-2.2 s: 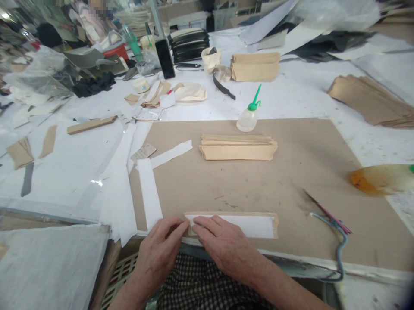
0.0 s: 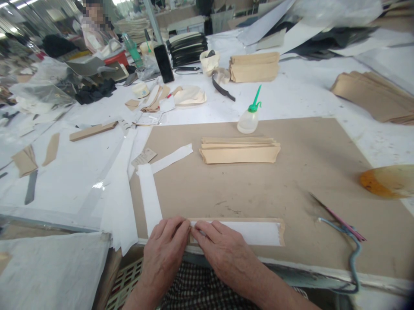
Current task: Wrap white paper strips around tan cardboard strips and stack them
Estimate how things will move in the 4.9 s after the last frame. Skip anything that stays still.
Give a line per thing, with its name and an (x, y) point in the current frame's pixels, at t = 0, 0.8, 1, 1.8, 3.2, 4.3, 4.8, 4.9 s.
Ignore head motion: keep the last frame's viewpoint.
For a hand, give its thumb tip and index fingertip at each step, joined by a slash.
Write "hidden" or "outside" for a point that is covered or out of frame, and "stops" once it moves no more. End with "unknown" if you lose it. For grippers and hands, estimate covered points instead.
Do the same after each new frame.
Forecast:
tan strip with white paper lining: (236, 232) (236, 232) (236, 232) (239, 235) (227, 285) (222, 241) (231, 247) (231, 247)
left hand: (186, 230)/(191, 224) (183, 235)/(190, 227) (184, 235)/(190, 227) (194, 234)/(192, 237) (184, 262)/(188, 266) (180, 225)/(174, 214) (182, 223)/(176, 214) (177, 224)/(175, 218)
right hand: (202, 245)/(191, 232) (201, 245)/(191, 233) (203, 243)/(192, 233) (198, 239)/(189, 222) (211, 261)/(200, 272) (228, 227)/(218, 212) (197, 239)/(184, 229) (198, 237)/(185, 225)

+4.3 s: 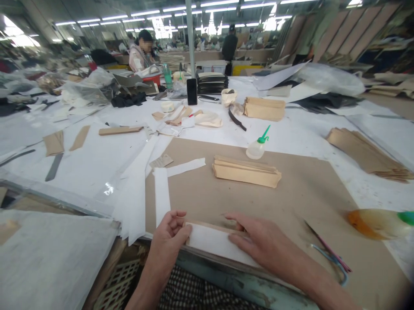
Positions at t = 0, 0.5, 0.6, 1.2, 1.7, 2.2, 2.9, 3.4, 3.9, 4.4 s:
tan strip with white paper lining: (225, 245) (231, 254) stops
left hand: (192, 223)/(184, 214) (190, 224)/(184, 216) (186, 224)/(183, 219) (184, 222)/(187, 218) (184, 225)/(189, 219) stops
right hand: (232, 234)/(224, 220) (200, 243)/(190, 230) (202, 241)/(191, 227) (198, 239)/(191, 224) (197, 241)/(191, 221) (196, 238)/(191, 222) (194, 236)/(191, 224) stops

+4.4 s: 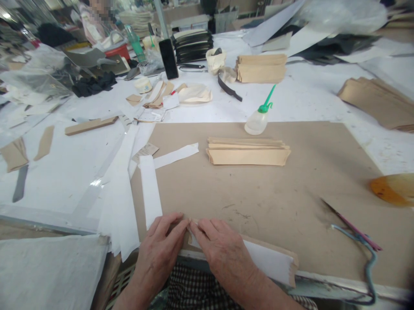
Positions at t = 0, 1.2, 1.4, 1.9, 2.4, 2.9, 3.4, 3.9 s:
left hand: (180, 231)/(188, 221) (186, 230)/(190, 222) (186, 230)/(191, 222) (186, 230)/(192, 223) (187, 229)/(195, 221) (182, 241)/(189, 233) (182, 244)/(192, 232) (182, 243)/(193, 229)

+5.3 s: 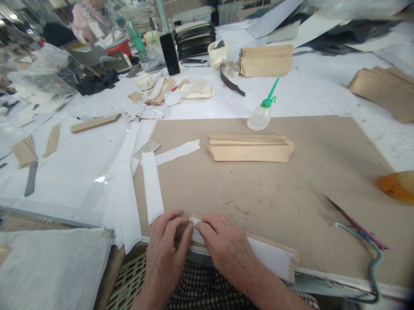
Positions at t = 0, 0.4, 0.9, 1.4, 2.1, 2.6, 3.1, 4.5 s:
tan strip with white paper lining: (243, 248) (243, 247) (243, 247) (243, 247) (243, 250) (242, 246) (241, 251) outside
left hand: (187, 228)/(186, 222) (186, 228)/(191, 220) (186, 228)/(192, 221) (187, 227)/(191, 219) (189, 230)/(185, 229) (191, 231)/(190, 231) (194, 236)/(191, 215) (214, 274)/(224, 267)
right hand: (203, 233)/(197, 233) (203, 234)/(198, 232) (204, 235)/(198, 233) (204, 235)/(197, 232) (203, 230)/(199, 228) (198, 229)/(187, 216) (199, 241)/(187, 224) (233, 265)/(223, 277)

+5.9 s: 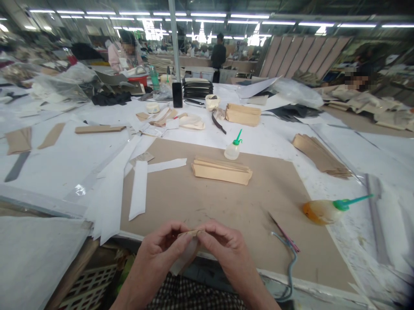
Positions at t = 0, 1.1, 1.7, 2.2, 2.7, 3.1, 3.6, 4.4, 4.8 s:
tan strip with white paper lining: (185, 255) (183, 249) (198, 254) (202, 244) (201, 241) (199, 234) stops
left hand: (191, 235)/(191, 239) (182, 223)/(180, 231) (167, 217)/(171, 218) (171, 217)/(169, 216) (171, 218)/(170, 209) (164, 222)/(163, 214) (162, 225)/(165, 217) (156, 234)/(163, 231) (156, 239)/(163, 229)
right hand: (199, 232)/(191, 235) (196, 235)/(186, 228) (190, 240)/(189, 238) (183, 227)/(180, 219) (182, 226)/(177, 216) (209, 232)/(203, 225) (169, 221)/(164, 215) (169, 221)/(166, 212) (169, 225)/(162, 223)

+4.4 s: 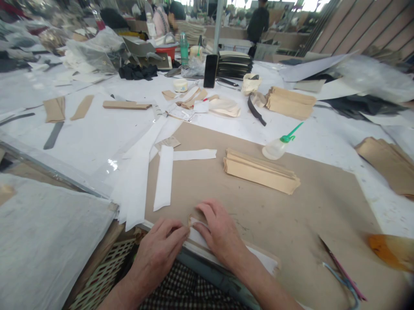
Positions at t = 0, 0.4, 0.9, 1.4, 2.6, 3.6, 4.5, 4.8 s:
tan strip with white paper lining: (232, 248) (231, 249) (229, 246) (230, 246) (221, 246) (236, 252) (238, 248) (238, 246)
scissors with pink and blue handles: (343, 275) (343, 275) (343, 275) (343, 275) hidden (228, 253) (226, 250) (225, 248)
left hand: (183, 236)/(189, 233) (182, 242)/(190, 231) (184, 243)/(191, 233) (186, 247)/(192, 241) (194, 232)/(188, 222) (202, 228)/(196, 241) (204, 226)/(199, 244) (204, 225)/(200, 243)
right hand: (196, 223)/(194, 212) (197, 228)/(189, 224) (196, 227)/(189, 222) (199, 223)/(191, 221) (331, 272)/(328, 257) (220, 256)/(218, 261) (219, 249)/(215, 251) (219, 248)/(215, 249)

